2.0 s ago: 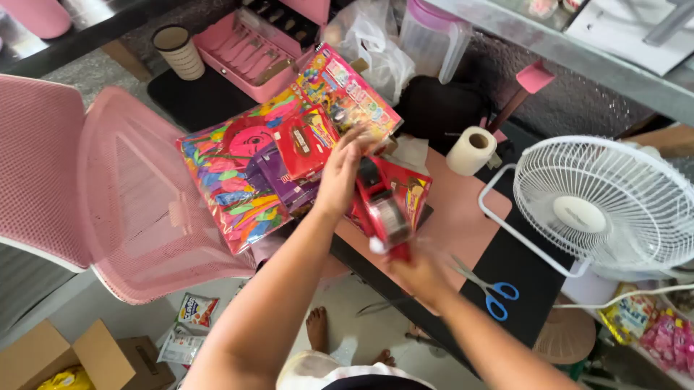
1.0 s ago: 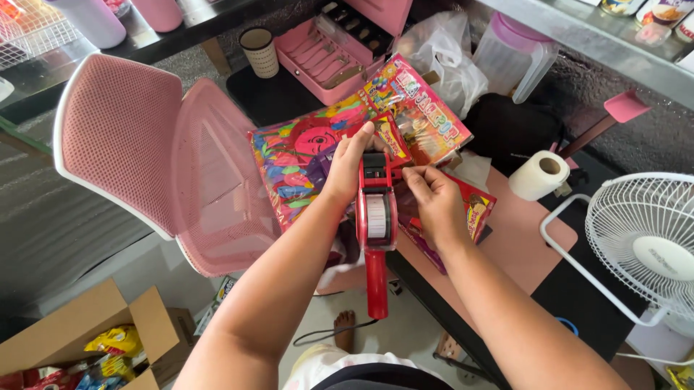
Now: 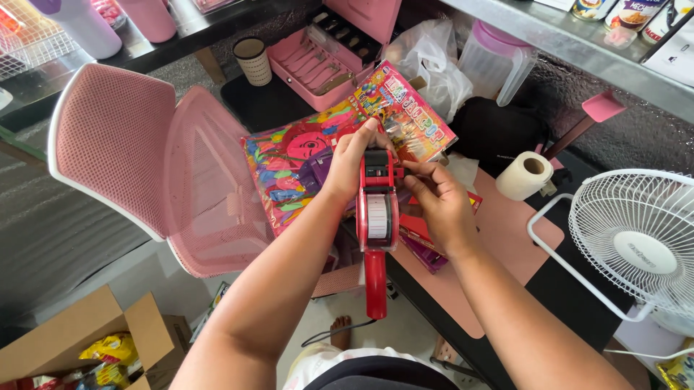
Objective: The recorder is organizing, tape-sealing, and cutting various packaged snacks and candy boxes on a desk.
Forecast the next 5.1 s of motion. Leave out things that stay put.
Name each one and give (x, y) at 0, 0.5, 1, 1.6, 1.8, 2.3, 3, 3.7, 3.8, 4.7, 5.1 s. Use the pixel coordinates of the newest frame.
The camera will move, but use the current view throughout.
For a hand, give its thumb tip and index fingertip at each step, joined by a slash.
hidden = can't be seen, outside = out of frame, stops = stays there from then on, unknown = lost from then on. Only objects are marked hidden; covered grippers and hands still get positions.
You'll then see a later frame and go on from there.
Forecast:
red price label gun: (377, 217) (368, 195) (365, 170) (462, 165) (523, 192) (560, 209) (475, 218) (507, 224) (506, 228) (520, 226) (520, 226)
red Beng-Beng chocolate box: (419, 222) (419, 222) (419, 222) (419, 222) (419, 222) (431, 219) (416, 229) (427, 218) (421, 213) (454, 214) (466, 154)
red Beng-Beng chocolate box: (351, 154) (351, 154) (351, 154) (351, 154) (351, 154) (351, 154) (351, 154) (351, 154) (351, 154) (351, 154) (370, 162)
left hand: (369, 121)/(389, 153) (374, 102)/(388, 133) (385, 88)/(396, 122) (442, 82)/(448, 106) (445, 125)/(445, 121) (416, 222)/(403, 231) (404, 200)/(393, 197) (406, 197)/(388, 203) (398, 194)/(383, 198) (397, 205)/(399, 221) (375, 165)/(338, 163)
right hand: (410, 178)/(404, 166) (413, 157)/(406, 154) (409, 151)/(407, 142) (457, 218)/(444, 208) (517, 248)/(511, 241) (554, 254)/(543, 244) (472, 259)/(471, 249) (504, 262)/(526, 237) (504, 265)/(530, 247) (488, 203)/(475, 210) (494, 158)/(509, 144)

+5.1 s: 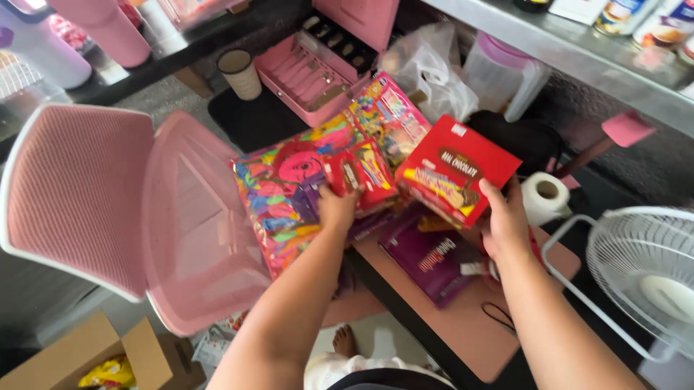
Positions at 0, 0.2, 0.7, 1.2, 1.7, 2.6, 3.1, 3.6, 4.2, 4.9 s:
red Beng-Beng chocolate box: (457, 171) (434, 140) (389, 134) (391, 139) (401, 144) (437, 191) (427, 223) stops
red Beng-Beng chocolate box: (361, 174) (361, 183) (347, 198) (337, 184) stops
left hand: (363, 186)/(326, 184) (335, 189)/(312, 176) (324, 182)/(308, 159) (382, 164)/(365, 143) (398, 164)/(384, 125) (407, 162)/(397, 162) (417, 209)/(412, 207) (414, 207)/(411, 198) stops
right hand: (484, 182)/(501, 162) (453, 152)/(485, 136) (413, 141)/(428, 123) (422, 138)/(434, 126) (425, 158)/(444, 118) (442, 169)/(450, 142) (417, 224)/(449, 192) (417, 219)/(449, 191) (419, 216)/(448, 191) (427, 206)/(448, 194)

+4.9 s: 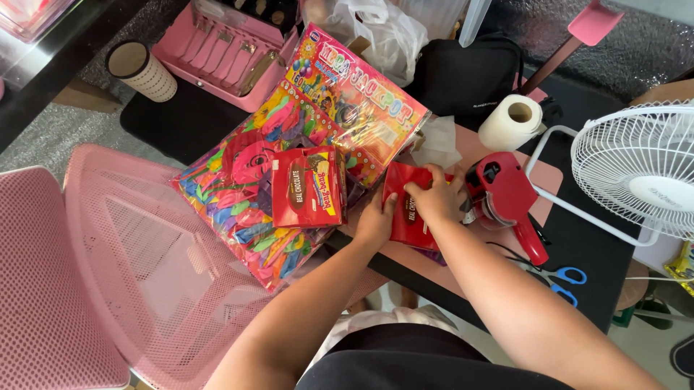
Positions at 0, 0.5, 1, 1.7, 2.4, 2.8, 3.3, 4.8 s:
red Beng-Beng chocolate box: (416, 207) (415, 209) (413, 208) (403, 217) (403, 219) (419, 225) (415, 225) (420, 231)
left hand: (394, 195)/(385, 184) (394, 197)/(381, 182) (388, 193)/(376, 181) (388, 185)/(388, 184) (386, 187)/(385, 186) (424, 195)/(419, 186) (440, 234)/(389, 190) (444, 245)/(385, 191)
right hand: (406, 188)/(425, 167) (413, 181)/(426, 171) (438, 176)/(451, 165) (404, 210)/(395, 204) (404, 211)/(390, 206) (424, 195)/(416, 175) (433, 213)/(427, 200) (447, 223)/(440, 204)

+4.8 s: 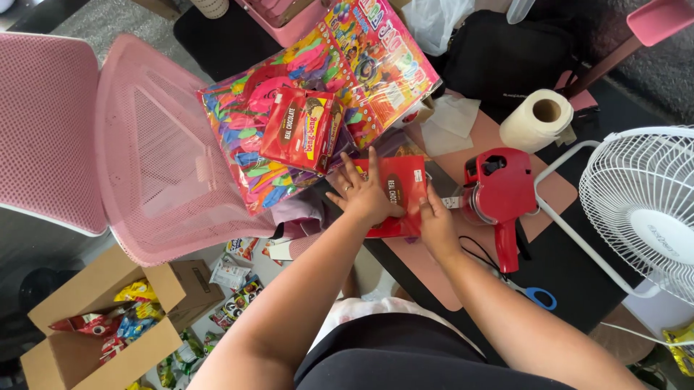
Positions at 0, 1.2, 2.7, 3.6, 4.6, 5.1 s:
red Beng-Beng chocolate box: (390, 197) (378, 189) (377, 187) (395, 181) (386, 159) (386, 159)
left hand: (406, 216)/(367, 146) (390, 202)/(392, 185) (389, 185)/(391, 164) (387, 157)/(377, 139) (274, 116)/(267, 114) (285, 114)/(287, 115)
right hand: (421, 198)/(423, 180) (403, 190)/(404, 181) (399, 187)/(415, 157) (407, 170)/(419, 138) (318, 112)/(335, 100) (308, 118)/(313, 76)

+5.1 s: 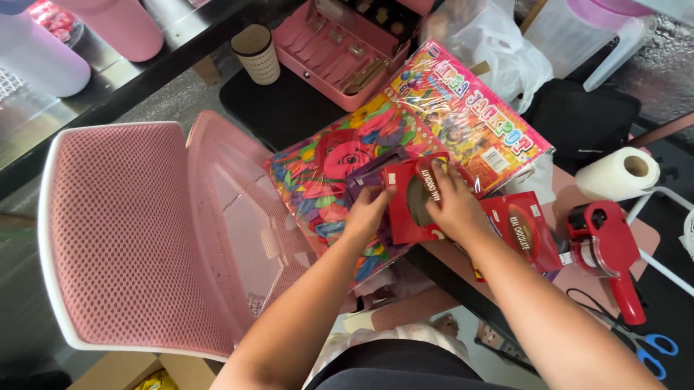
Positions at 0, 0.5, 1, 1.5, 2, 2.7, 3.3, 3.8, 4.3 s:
red Beng-Beng chocolate box: (518, 235) (518, 235) (518, 235) (518, 235) (518, 235) (518, 235) (518, 235) (518, 235) (531, 256)
red Beng-Beng chocolate box: (423, 198) (418, 174) (446, 189) (566, 284) outside outside outside hidden hidden
red wrapped chocolate bars: hidden (422, 166) (437, 175) (548, 255) outside outside outside outside (598, 268)
left hand: (392, 193)/(385, 190) (380, 173)/(382, 172) (421, 179)/(423, 165) (535, 240)/(534, 220) outside outside outside (690, 372)/outside (526, 258)/(574, 234)
right hand: (428, 199)/(438, 160) (424, 178)/(438, 138) (429, 183)/(441, 171) (526, 261)/(548, 242) outside outside outside outside (614, 279)/(615, 258)

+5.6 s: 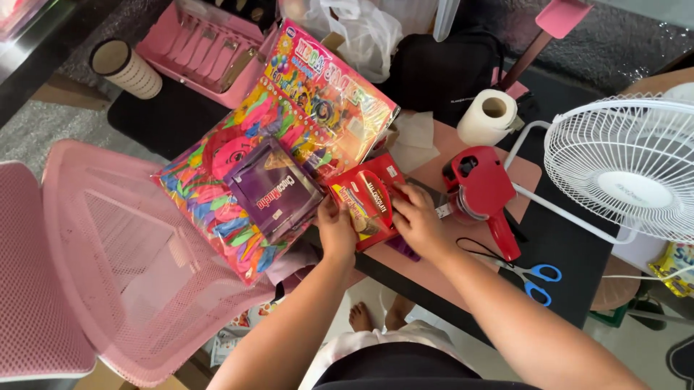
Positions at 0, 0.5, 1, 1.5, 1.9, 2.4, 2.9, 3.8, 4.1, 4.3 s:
red price label gun: (483, 190) (483, 190) (483, 190) (483, 190) (483, 190) (483, 190) (483, 190) (483, 190) (469, 187) (487, 197)
red Beng-Beng chocolate box: (370, 200) (376, 202) (372, 203) (296, 149) (269, 97) stops
purple Choco Mucho box: (275, 188) (275, 188) (275, 188) (275, 188) (260, 184) (266, 186) (259, 159) (240, 172) (238, 176) (234, 175)
left hand: (342, 203)/(333, 195) (345, 207)/(334, 198) (366, 204)/(347, 202) (250, 188)/(253, 188) (269, 203)/(238, 162) (257, 182)/(259, 175) (246, 204)/(248, 198) (196, 152)/(187, 153) (239, 140)/(217, 119) (306, 167)/(301, 144)
right hand: (397, 215)/(393, 198) (399, 218)/(391, 200) (388, 182)/(400, 164) (296, 142)/(305, 118) (285, 103)/(307, 81) (298, 139)/(309, 139) (310, 125)/(311, 122) (315, 174)/(306, 184) (447, 189)/(463, 167) (488, 248)/(522, 214)

